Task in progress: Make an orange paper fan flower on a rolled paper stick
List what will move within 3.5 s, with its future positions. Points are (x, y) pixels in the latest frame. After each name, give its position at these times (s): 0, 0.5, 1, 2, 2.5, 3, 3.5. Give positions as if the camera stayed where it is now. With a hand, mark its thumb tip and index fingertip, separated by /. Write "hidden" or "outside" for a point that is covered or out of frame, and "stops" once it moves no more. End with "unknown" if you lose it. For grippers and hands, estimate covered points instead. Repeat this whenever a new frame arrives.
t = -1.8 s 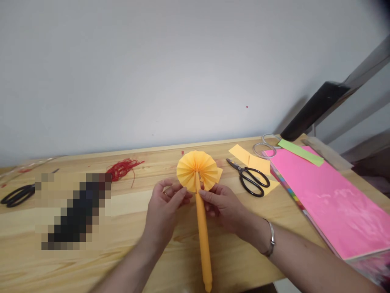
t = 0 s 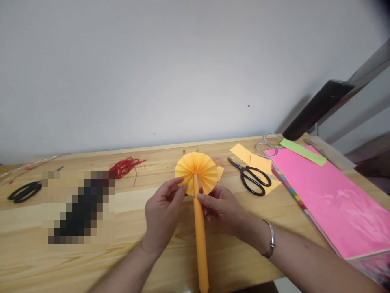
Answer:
left hand: (186, 185)/(182, 179) (183, 190)/(182, 182) (188, 194)/(186, 186) (186, 192)/(187, 191) (190, 194)/(186, 188) (188, 192)/(187, 192) (189, 193)/(188, 188)

